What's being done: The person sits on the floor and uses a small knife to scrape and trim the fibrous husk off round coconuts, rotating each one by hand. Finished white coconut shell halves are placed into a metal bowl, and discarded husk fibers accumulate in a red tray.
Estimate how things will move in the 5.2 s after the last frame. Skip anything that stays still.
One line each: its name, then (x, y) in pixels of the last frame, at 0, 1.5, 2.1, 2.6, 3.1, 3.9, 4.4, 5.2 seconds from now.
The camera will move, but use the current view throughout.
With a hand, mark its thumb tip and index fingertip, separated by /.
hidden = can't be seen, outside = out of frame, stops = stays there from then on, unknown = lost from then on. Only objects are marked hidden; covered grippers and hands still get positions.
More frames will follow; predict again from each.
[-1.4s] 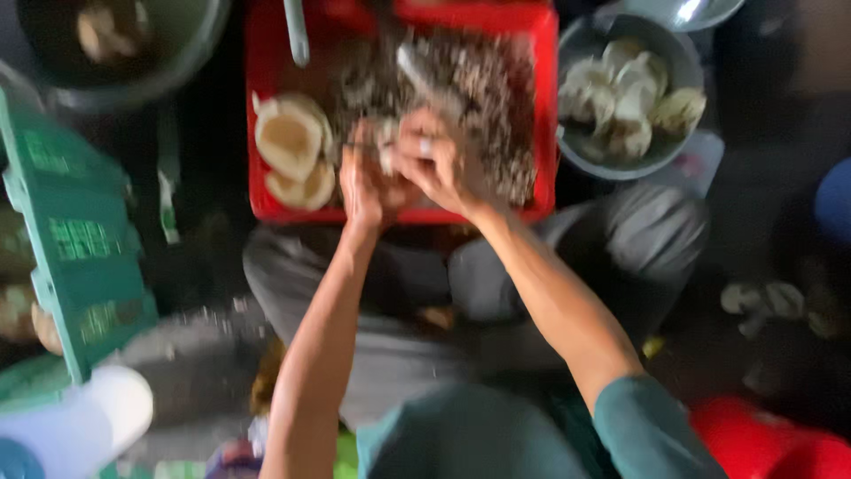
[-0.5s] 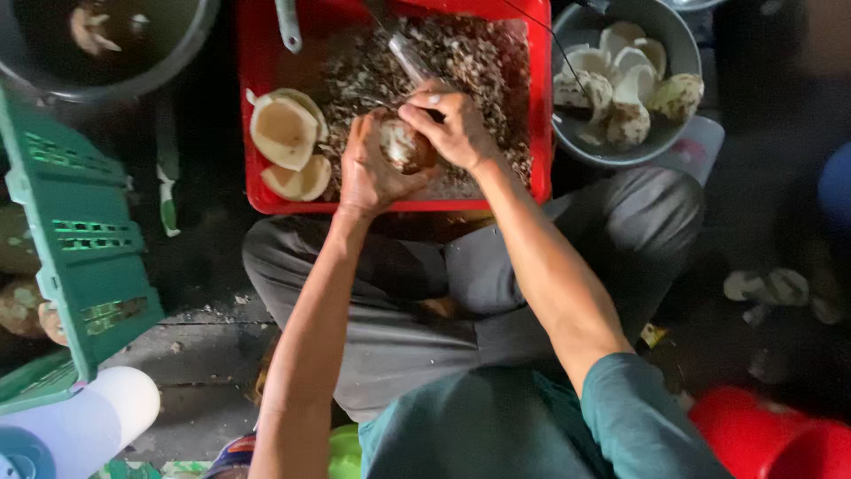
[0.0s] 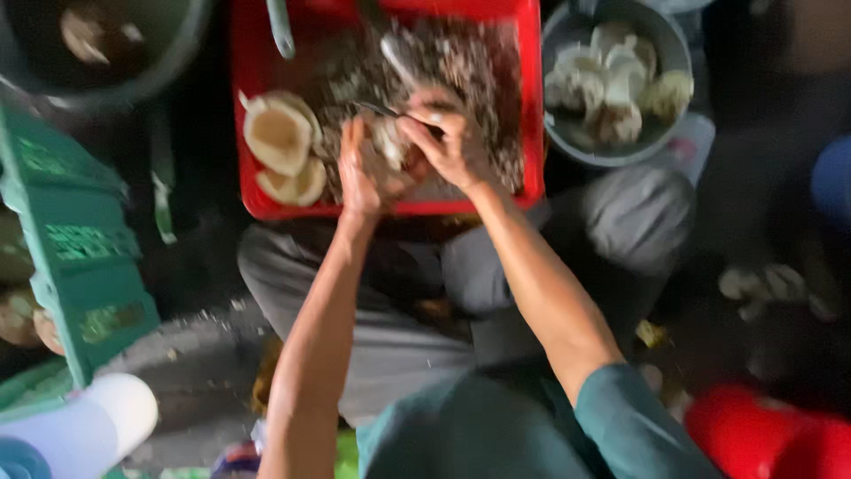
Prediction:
small dark-bladed knife: (396, 114) (427, 112) (383, 136) (415, 114) (421, 109) (425, 106) (410, 119) (409, 121)
left hand: (421, 165)/(364, 116) (424, 173)/(375, 112) (424, 172)/(389, 125) (437, 163)/(371, 112) (432, 182)/(371, 115) (430, 159)/(377, 114) (408, 194)/(381, 110) (413, 175)/(386, 116)
right hand: (398, 130)/(402, 127) (413, 121)/(412, 117) (404, 139)/(404, 138) (412, 131)/(403, 121) (426, 126)/(418, 129) (417, 119)/(414, 118) (426, 124)/(413, 129) (404, 121)/(406, 125)

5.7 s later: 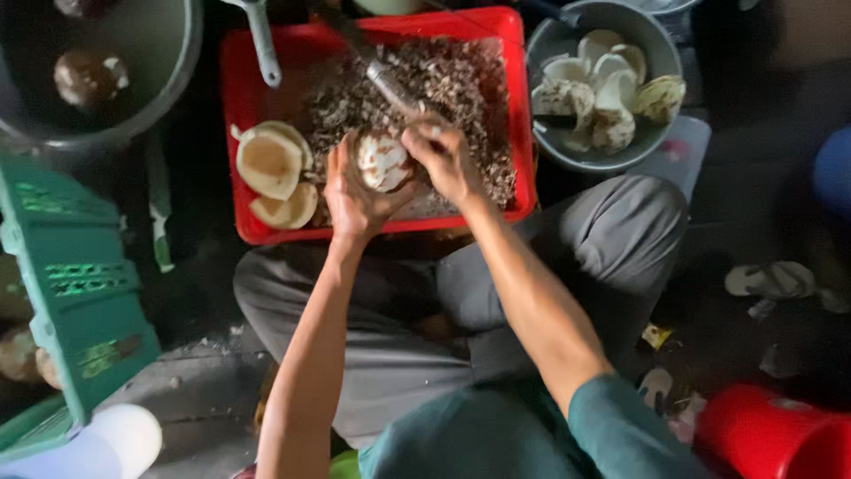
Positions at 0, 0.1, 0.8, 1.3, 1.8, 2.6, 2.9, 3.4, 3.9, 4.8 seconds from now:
partly peeled round coconut: (383, 161) (376, 166) (381, 157) (382, 157) (381, 152) (383, 165) (384, 157) (385, 157) (385, 152) (365, 164)
small dark-bladed knife: (416, 130) (409, 130) (359, 127) (389, 127) (414, 124) hidden hidden (385, 124) (390, 130) (397, 142)
left hand: (415, 183)/(362, 134) (414, 176)/(355, 129) (420, 183)/(367, 128) (413, 176)/(367, 144) (420, 180)/(337, 134) (418, 182)/(361, 129) (421, 177)/(354, 127) (422, 178)/(356, 128) (413, 161)/(346, 130) (394, 177)/(334, 131)
right hand: (401, 143)/(396, 137) (399, 144)/(395, 138) (372, 136)/(374, 139) (386, 144)/(381, 139) (415, 136)/(412, 132) (390, 141)/(391, 137) (405, 139)/(399, 132) (406, 142)/(399, 136) (398, 152)/(404, 149) (403, 149)/(398, 146)

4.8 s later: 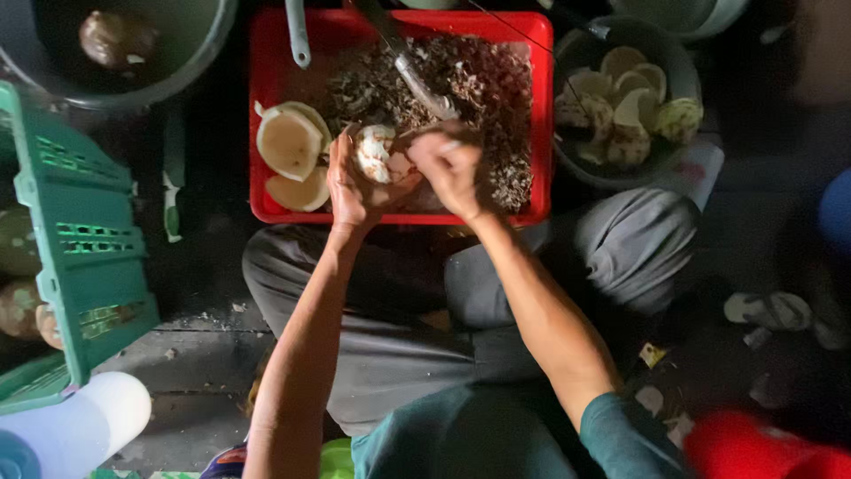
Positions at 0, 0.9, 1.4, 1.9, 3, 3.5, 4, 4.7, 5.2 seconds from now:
small dark-bladed knife: (416, 136) (373, 138) (383, 139) (418, 140) (369, 146) (409, 127) (408, 129) hidden hidden
left hand: (409, 170)/(355, 118) (410, 156)/(366, 123) (421, 177)/(364, 116) (411, 164)/(358, 117) (409, 168)/(360, 117) (410, 166)/(356, 115) (409, 188)/(371, 118) (413, 162)/(377, 126) (412, 161)/(365, 131)
right hand: (422, 144)/(417, 141) (400, 145)/(397, 137) (406, 143)/(403, 137) (415, 135)/(404, 134) (395, 141)/(394, 137) (402, 140)/(402, 136) (419, 140)/(412, 138) (393, 136)/(398, 132) (397, 145)/(401, 137)

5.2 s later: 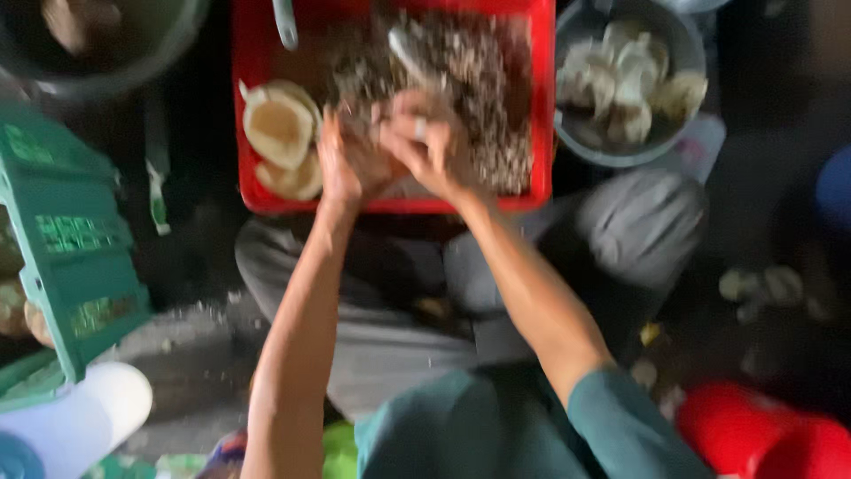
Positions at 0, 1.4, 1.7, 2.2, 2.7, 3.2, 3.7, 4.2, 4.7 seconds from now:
partly peeled round coconut: (366, 146) (381, 134) (377, 143) (378, 141) (375, 130) (383, 134) (380, 132) (383, 132) (376, 119)
small dark-bladed knife: hidden (425, 108) (375, 88) (407, 106) (415, 116) (407, 98) (394, 89) (405, 91) (407, 95)
left hand: (407, 144)/(358, 112) (405, 176)/(354, 88) (406, 157)/(358, 98) (410, 151)/(371, 111) (410, 152)/(352, 96) (408, 158)/(367, 103) (411, 168)/(364, 95) (409, 160)/(371, 105) (413, 142)/(343, 93)
right hand: (391, 127)/(396, 119) (432, 119)/(418, 121) (378, 100)/(376, 91) (401, 107)/(398, 106) (423, 110)/(415, 106) (399, 108)/(397, 120) (396, 102)/(394, 103) (393, 111)/(402, 126) (412, 111)/(407, 98)

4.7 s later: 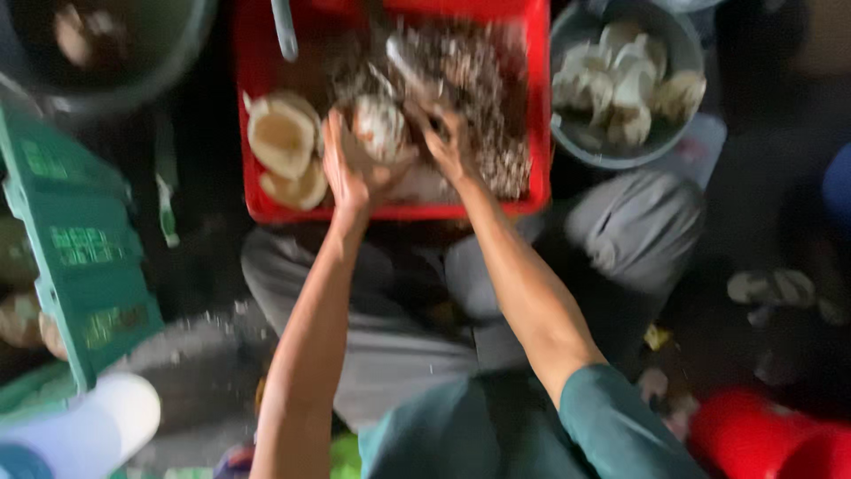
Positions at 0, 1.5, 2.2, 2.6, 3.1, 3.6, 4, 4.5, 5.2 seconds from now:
partly peeled round coconut: (376, 129) (386, 143) (390, 143) (385, 148) (391, 152) (390, 147) (385, 136) (384, 145) (394, 143)
small dark-bladed knife: (407, 105) (407, 127) (430, 116) (410, 129) (373, 116) (379, 119) (444, 110) (367, 121) (419, 109)
left hand: (413, 151)/(344, 105) (414, 154)/(353, 110) (417, 157)/(356, 114) (418, 158)/(348, 114) (414, 172)/(370, 123) (417, 163)/(372, 114) (420, 161)/(346, 102) (424, 154)/(365, 103) (430, 163)/(375, 110)
right hand: (412, 120)/(407, 108) (413, 122)/(410, 122) (414, 118)/(414, 119) (412, 130)/(410, 122) (386, 112)/(384, 101) (384, 132)/(389, 134) (438, 111)/(433, 112) (389, 121)/(390, 109) (420, 120)/(410, 115)

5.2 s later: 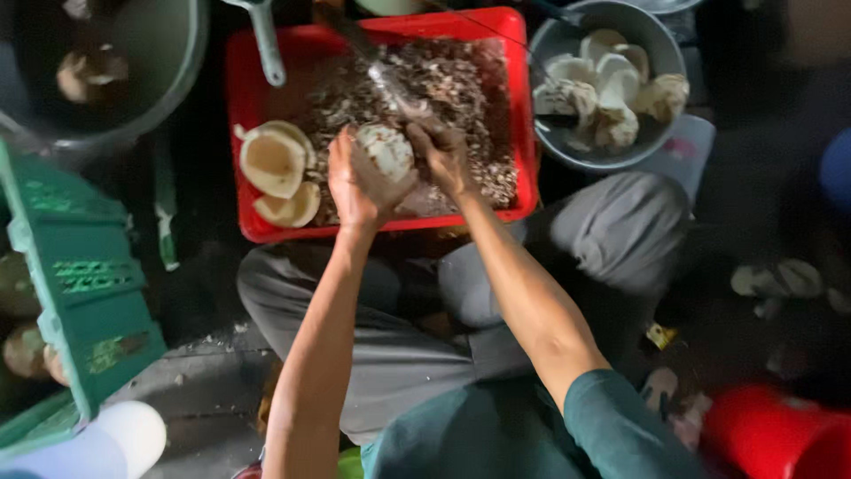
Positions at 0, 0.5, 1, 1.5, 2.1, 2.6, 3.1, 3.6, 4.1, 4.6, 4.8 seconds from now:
partly peeled round coconut: (383, 157) (362, 157) (358, 156) (359, 156) (364, 159) (369, 155) stops
small dark-bladed knife: (407, 122) (389, 136) (368, 111) (367, 113) (361, 140) (384, 118) (395, 123) (414, 127) (397, 119) (401, 117) (389, 121)
left hand: (419, 174)/(363, 127) (389, 190)/(340, 115) (388, 176)/(338, 118) (389, 183)/(343, 121) (394, 164)/(332, 122) (398, 176)/(346, 125) (393, 157)/(342, 129) (407, 170)/(337, 114) (400, 166)/(353, 131) stops
right hand: (408, 133)/(399, 129) (402, 146)/(391, 143) (368, 125)/(363, 126) (376, 130)/(369, 122) (375, 149)/(371, 135) (376, 128)/(380, 132) (388, 136)/(377, 131) (405, 137)/(402, 137) (394, 133)/(395, 127) (395, 128)/(395, 122) (388, 129)/(395, 136)

